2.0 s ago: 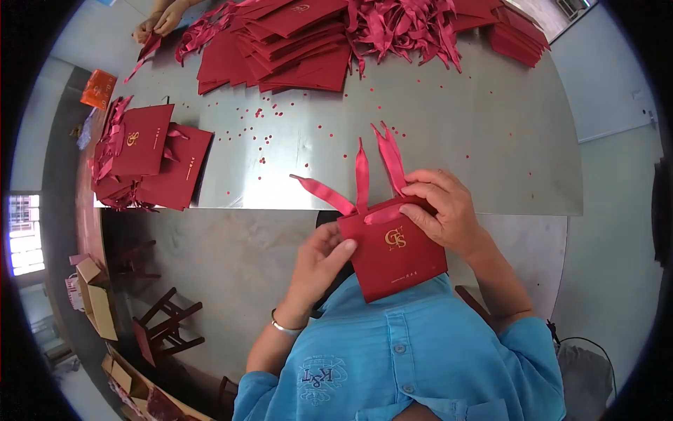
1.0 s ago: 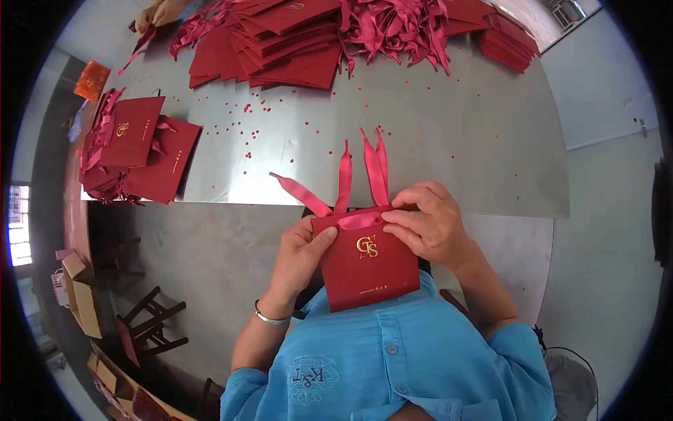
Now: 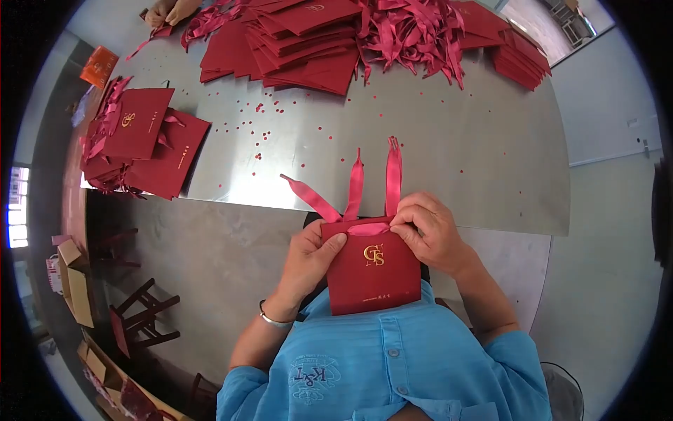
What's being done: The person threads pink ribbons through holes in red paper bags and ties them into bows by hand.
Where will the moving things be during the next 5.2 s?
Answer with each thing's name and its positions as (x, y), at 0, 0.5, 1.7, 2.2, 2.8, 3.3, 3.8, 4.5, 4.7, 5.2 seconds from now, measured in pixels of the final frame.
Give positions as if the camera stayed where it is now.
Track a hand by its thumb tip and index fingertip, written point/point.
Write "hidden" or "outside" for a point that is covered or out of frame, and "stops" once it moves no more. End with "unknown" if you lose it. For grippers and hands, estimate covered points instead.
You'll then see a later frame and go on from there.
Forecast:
red paper bag with pink ribbon handles: (373, 265) (378, 267) (378, 263) (334, 219) (127, 145) (178, 137) stops
left hand: (343, 233)/(349, 224) (352, 240)/(355, 227) (357, 239)/(363, 229) (279, 201)/(283, 189) (98, 174)/(92, 162) (156, 154)/(143, 162) (204, 168)/(162, 167) (403, 157)/(405, 143) (432, 150)/(431, 144) (435, 135)/(432, 128)
right hand: (394, 227)/(402, 225) (361, 215)/(375, 215) (330, 200)/(333, 195) (444, 150)/(442, 151) (442, 161)/(441, 163) (441, 161)/(442, 162) (443, 161)/(444, 161) (449, 166)/(449, 163) (448, 167)/(449, 163) (440, 159)/(442, 162)

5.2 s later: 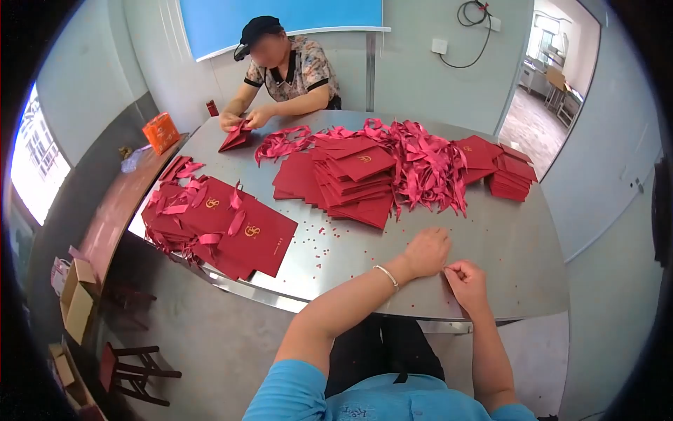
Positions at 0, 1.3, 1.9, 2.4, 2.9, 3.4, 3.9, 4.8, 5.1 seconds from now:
left hand: (445, 253)/(442, 249) (434, 238)/(435, 239) (434, 233)/(437, 231) (436, 235)/(439, 233) (500, 243)/(502, 232) (398, 240)/(432, 249) (346, 194)/(376, 203) (326, 173)/(355, 191) (318, 179)/(342, 199)
right hand: (448, 269)/(450, 271) (452, 267)/(453, 273) (452, 275)/(454, 275) (454, 276)/(454, 277) (450, 277)/(450, 278) (487, 225)/(485, 222) (472, 156)/(490, 154) (471, 168)/(487, 153) (485, 160)/(493, 158)

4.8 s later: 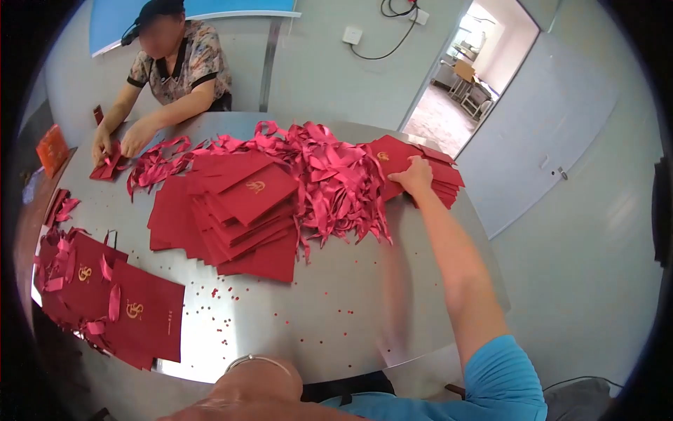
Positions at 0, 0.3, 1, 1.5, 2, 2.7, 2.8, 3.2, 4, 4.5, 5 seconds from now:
red paper bag with gold logo: (393, 157) (397, 160) (417, 188) (351, 260) (360, 267) (359, 301) (367, 313) (368, 325) (361, 323) (359, 330) (349, 326)
right hand: (391, 178)/(410, 160) (408, 169)/(417, 166) (444, 214)/(452, 208) (396, 251)/(398, 246) (395, 244)/(397, 251) (399, 259)/(391, 234) (401, 269)/(385, 241) (400, 288)/(394, 289) (373, 275)/(383, 287) (369, 275)/(377, 294) (387, 251)/(381, 244)

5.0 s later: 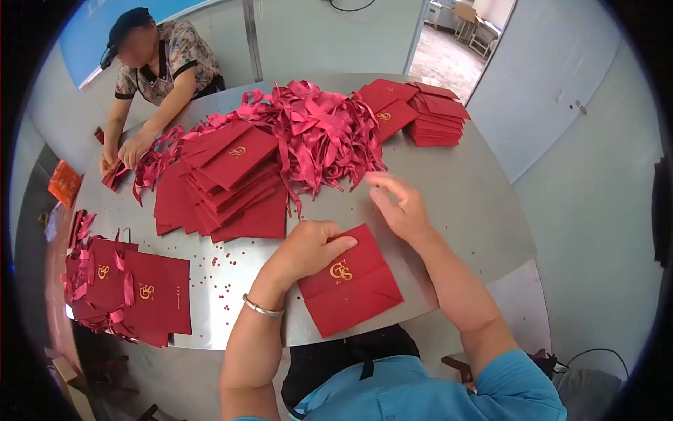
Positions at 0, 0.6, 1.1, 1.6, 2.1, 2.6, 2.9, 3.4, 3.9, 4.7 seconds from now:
red paper bag with gold logo: (347, 280) (344, 286) (344, 285) (345, 285) (349, 285) (350, 287) (349, 287) (349, 287) (349, 288) (351, 295)
pink satin ribbon: hidden hidden (305, 126) (332, 130) (350, 186) (358, 185) (395, 198) (408, 203) (459, 233) (428, 239)
left hand: (353, 243)/(341, 247) (353, 249)/(338, 248) (354, 248)/(337, 246) (354, 248)/(339, 246) (354, 251)/(341, 247) (350, 235)/(344, 240) (350, 238)/(343, 243) (350, 241)/(345, 242) (348, 251)/(344, 249) (348, 261)/(360, 256)
right hand: (375, 192)/(369, 186) (351, 203)/(348, 184) (313, 133)/(311, 122) (340, 128)/(341, 127) (349, 213)/(353, 188) (354, 202)/(363, 181) (415, 161)/(412, 153) (483, 134)/(479, 134) (466, 149)/(449, 135) (374, 231)/(374, 224)

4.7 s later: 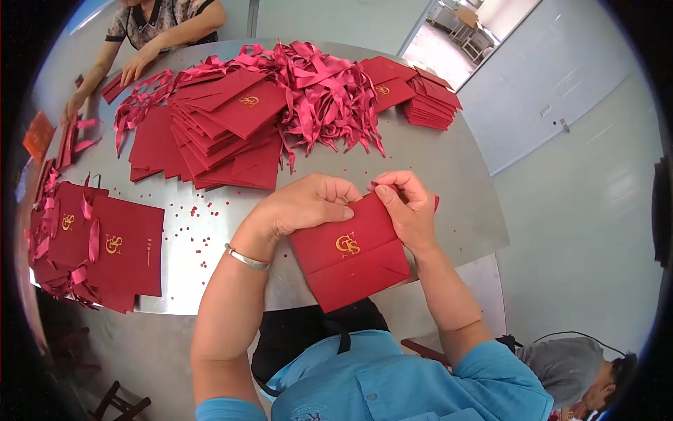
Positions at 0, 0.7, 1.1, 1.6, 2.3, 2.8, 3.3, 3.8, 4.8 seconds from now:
red paper bag with gold logo: (349, 253) (347, 258) (344, 254) (341, 252) (355, 258) (358, 261) (360, 265) stops
pink satin ribbon: (431, 202) (406, 201) (391, 201) (386, 198) (426, 225) (429, 219) (430, 214) stops
left hand: (351, 216)/(363, 212) (357, 211)/(367, 206) (358, 203)/(357, 198) (358, 196)/(353, 197) (364, 225)/(370, 212) (364, 233)/(375, 220) (364, 233)/(372, 220) (368, 230)/(375, 217) (370, 219)/(370, 217)

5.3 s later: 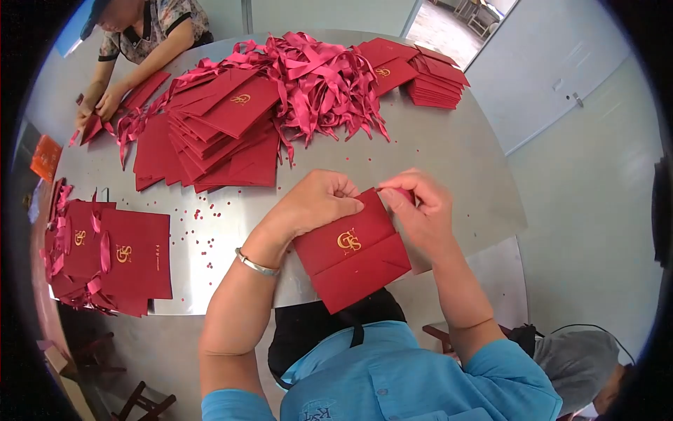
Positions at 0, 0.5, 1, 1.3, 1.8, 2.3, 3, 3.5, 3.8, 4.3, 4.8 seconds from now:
red paper bag with gold logo: (351, 252) (350, 251) (350, 252) (350, 254) (349, 254) (350, 260) (350, 275) stops
pink satin ribbon: (405, 196) (414, 186) (414, 186) (413, 189) (408, 191) (389, 226) (396, 256) (398, 271) (399, 275) (406, 278) (404, 279)
left hand: (353, 205)/(355, 204) (350, 206)/(358, 203) (350, 207)/(358, 202) (346, 204)/(350, 203) (346, 207)/(350, 205) (354, 212)/(359, 210) (366, 232)/(374, 230) (372, 239)/(382, 237) stops
right hand: (386, 192)/(387, 186) (373, 208)/(376, 203) (370, 208)/(375, 207) (362, 209)/(368, 210) (363, 212)/(371, 209) (380, 201)/(377, 200) (382, 226)/(363, 224) (385, 237)/(369, 240) (385, 237)/(365, 235) (388, 238)/(360, 231) (385, 242)/(355, 232)

